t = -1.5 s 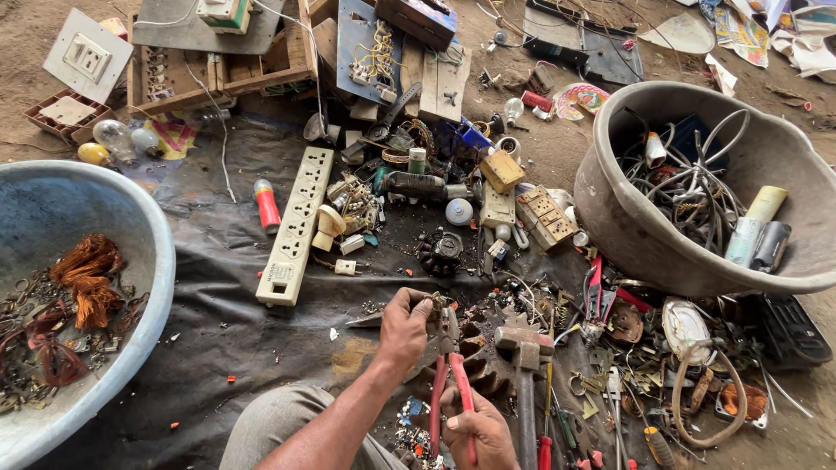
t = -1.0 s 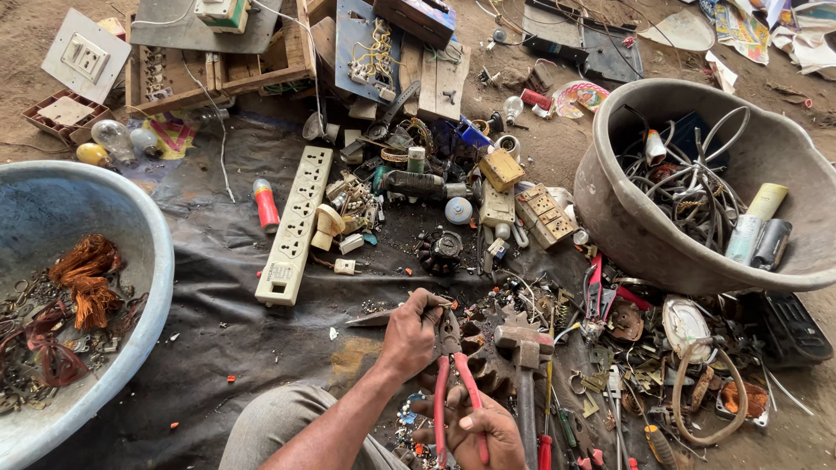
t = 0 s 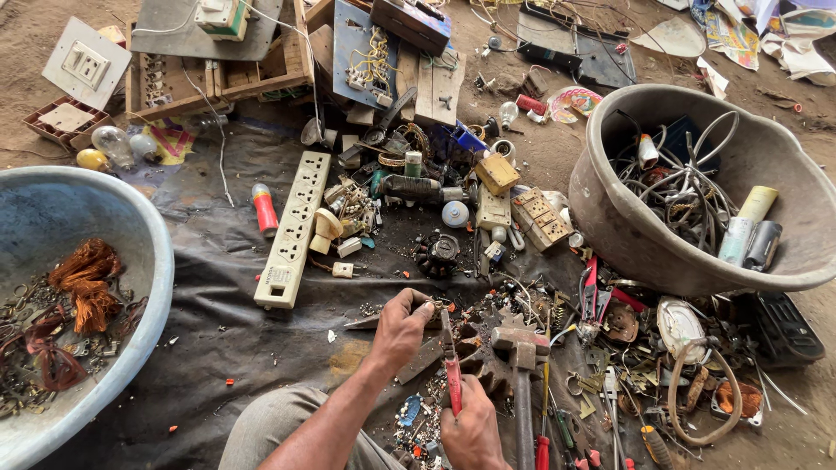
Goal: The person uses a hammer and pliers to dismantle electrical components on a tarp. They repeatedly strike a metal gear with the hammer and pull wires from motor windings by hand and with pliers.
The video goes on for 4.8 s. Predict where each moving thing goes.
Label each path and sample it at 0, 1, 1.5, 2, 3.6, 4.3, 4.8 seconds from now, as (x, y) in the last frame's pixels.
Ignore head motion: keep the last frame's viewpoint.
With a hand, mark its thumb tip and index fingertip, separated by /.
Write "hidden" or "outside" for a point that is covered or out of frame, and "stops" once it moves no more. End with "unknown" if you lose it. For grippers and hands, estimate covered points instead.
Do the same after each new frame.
red-handled pliers: (451, 366) (443, 364) (412, 391) (417, 404) stops
small electrical component: (435, 307) (424, 310) (434, 313) (462, 346) hidden hidden hidden
left hand: (430, 300)/(433, 305) (419, 294)/(428, 299) (433, 315)/(437, 300) (454, 350)/(467, 318) (412, 295)/(417, 304) (404, 285)/(408, 284) (407, 290)/(405, 287)
right hand: (451, 407)/(451, 403) (453, 422)/(438, 399) (416, 417)/(424, 400) (464, 365)/(464, 352) (598, 287)/(579, 289) (429, 305)/(418, 281) (490, 261)/(493, 272)

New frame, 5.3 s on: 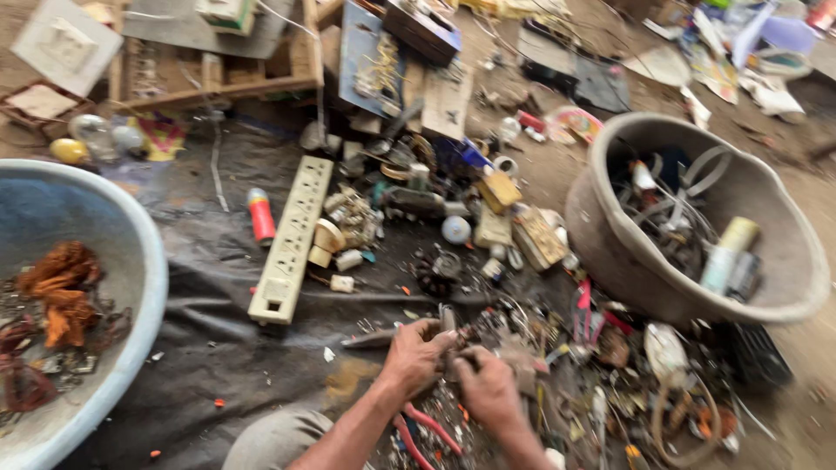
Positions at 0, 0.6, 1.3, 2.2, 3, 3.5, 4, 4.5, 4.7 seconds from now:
thin metal strip piece: hidden hidden hidden hidden hidden hidden (493, 371) (502, 386) (510, 384)
left hand: (450, 331)/(448, 328) (450, 340)/(443, 338) (463, 345)/(464, 343) (461, 339)/(465, 337) (462, 347)/(460, 340) (462, 341)/(460, 335) (482, 378)/(488, 365) (479, 388)/(486, 363) (476, 385)/(485, 356)
right hand: (465, 354)/(466, 351) (567, 331)/(564, 333) (549, 375)/(538, 366) (539, 340)/(534, 332) (552, 335)/(558, 321) (560, 327)/(565, 314) (525, 406)/(535, 370) (521, 393)/(526, 372) (522, 389)/(530, 369)

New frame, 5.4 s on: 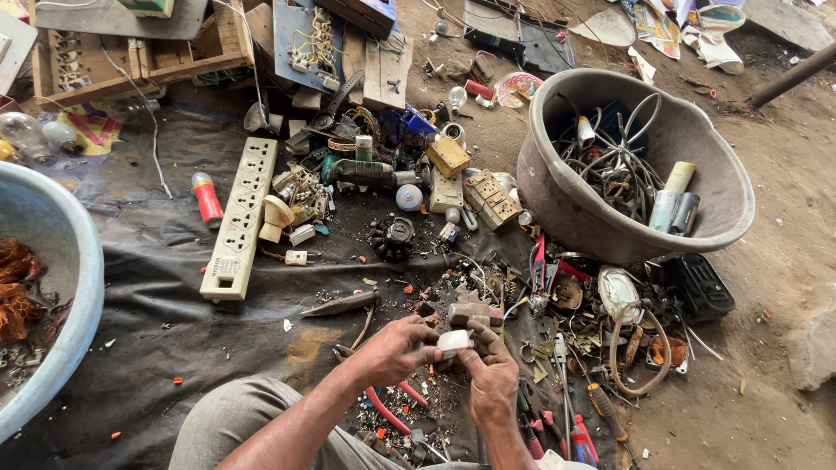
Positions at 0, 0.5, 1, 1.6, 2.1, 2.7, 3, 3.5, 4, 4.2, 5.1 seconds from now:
metal hammer: (477, 322) (477, 322) (477, 322) (479, 349) (491, 337) (456, 345) (498, 331) (502, 332) (475, 333) (645, 391) (466, 349)
thin metal strip piece: (453, 342) (445, 324) (432, 350) (406, 319) (428, 319) (426, 319) (438, 326) (438, 325) (432, 327) (432, 323) (426, 323)
left hand: (439, 354)/(438, 342) (430, 331)/(427, 329) (416, 344)/(408, 350) (395, 319)/(391, 325) (400, 326)/(402, 333) (404, 333)/(406, 337) (404, 329)/(406, 339) (401, 324)/(404, 332) (400, 325)/(401, 334) (397, 323)/(399, 334) (398, 322)/(398, 325)
right hand: (463, 347)/(469, 324) (461, 347)/(459, 332) (456, 365)/(455, 359) (464, 374)/(476, 377) (476, 369)/(491, 349) (467, 367)/(483, 345) (492, 369)/(509, 345) (497, 364)/(506, 349) (482, 367)/(493, 351) (489, 376)/(498, 361) (465, 370)/(477, 351)

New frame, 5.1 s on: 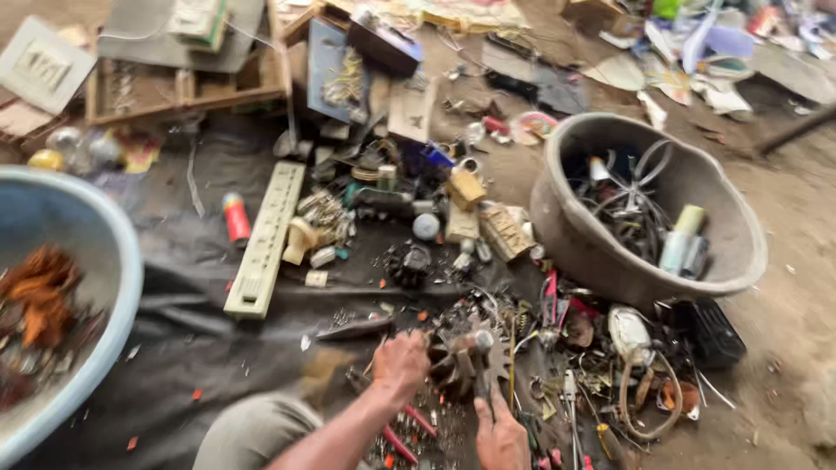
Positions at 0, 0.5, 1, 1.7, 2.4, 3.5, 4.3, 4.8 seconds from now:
metal hammer: (485, 368) (564, 375) (736, 424) (695, 455) (492, 364) (514, 361) stops
thin metal strip piece: (443, 341) (451, 339) (451, 337) (452, 338) (455, 340) (441, 397) (476, 367) (438, 342)
left hand: (416, 337)/(415, 341) (414, 332)/(412, 336) (414, 332)/(411, 339) (417, 337)/(415, 339) (444, 344)/(450, 332) (435, 376)/(446, 372) (465, 363)/(464, 368) (430, 344)/(421, 361)
right hand: (480, 389)/(493, 372) (492, 396)/(508, 373) (517, 406)/(533, 378) (491, 393)/(511, 367) (504, 376)/(500, 365) (450, 422)/(444, 423) (525, 366)/(518, 362) (501, 366)/(517, 346)

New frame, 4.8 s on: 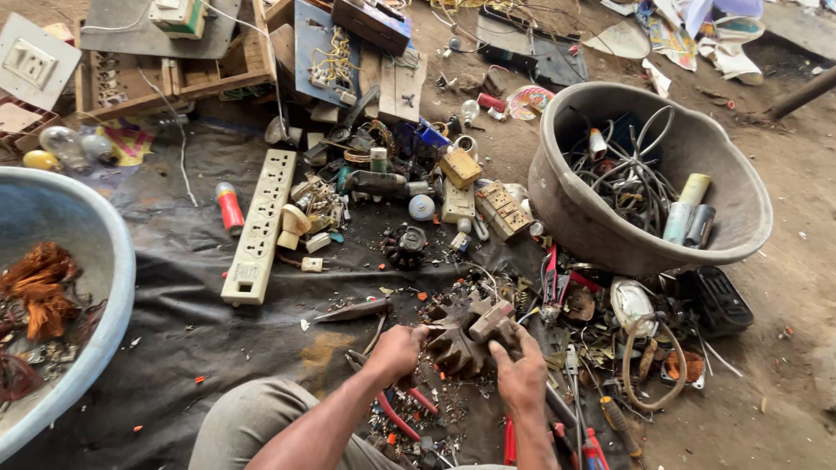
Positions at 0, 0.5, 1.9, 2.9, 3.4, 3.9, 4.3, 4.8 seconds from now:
metal hammer: (506, 339) (496, 345) (512, 318) (527, 336) (713, 401) (537, 320) (476, 336) (488, 340)
thin metal strip piece: (435, 328) (431, 337) (435, 327) (446, 320) (438, 320) (439, 317) (428, 316) (444, 308)
left hand: (427, 330)/(419, 348) (420, 339)/(419, 354) (428, 339)/(430, 349) (421, 334)/(422, 350) (412, 328)/(399, 344) (412, 323)/(401, 339) (412, 323)/(401, 338) (428, 313)/(416, 341)
right hand: (497, 348)/(512, 328) (488, 353)/(487, 364) (505, 364)/(518, 346) (475, 365)/(491, 342) (560, 377)/(551, 369) (498, 368)/(515, 351) (468, 379)/(480, 357) (496, 359)/(498, 353)

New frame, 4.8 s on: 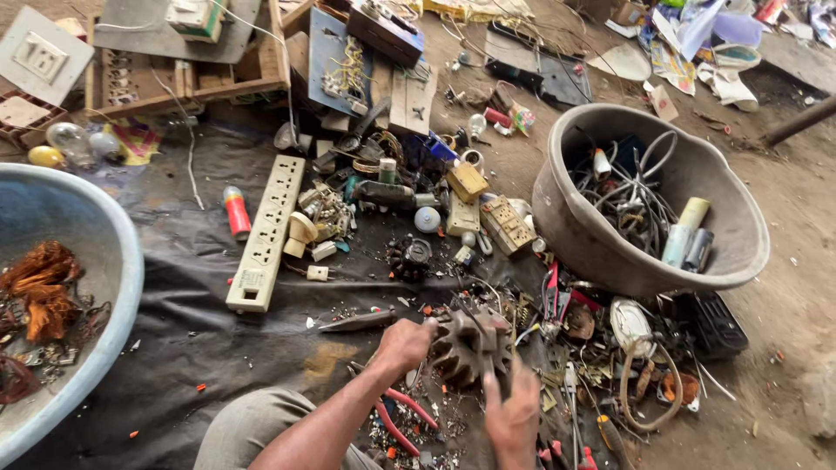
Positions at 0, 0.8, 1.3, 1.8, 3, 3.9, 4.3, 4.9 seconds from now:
metal hammer: (490, 349) (483, 345) (487, 336) (487, 336) (506, 348) (471, 332) (658, 418) (628, 337)
thin metal strip piece: (447, 315) (438, 311) (458, 342) (454, 356) (444, 314) (439, 312) (453, 321) (432, 308)
left hand: (432, 319)/(417, 347) (432, 307)/(416, 313) (454, 317)/(456, 335) (405, 280)/(414, 279) (413, 324)/(417, 319) (418, 333)/(423, 316) stops
right hand: (498, 368)/(500, 362) (476, 375)/(485, 359) (475, 356)/(471, 350) (492, 350)/(486, 347) (486, 382)/(482, 387) (475, 357)/(471, 380) (579, 386)/(544, 376) (571, 390)/(557, 371)

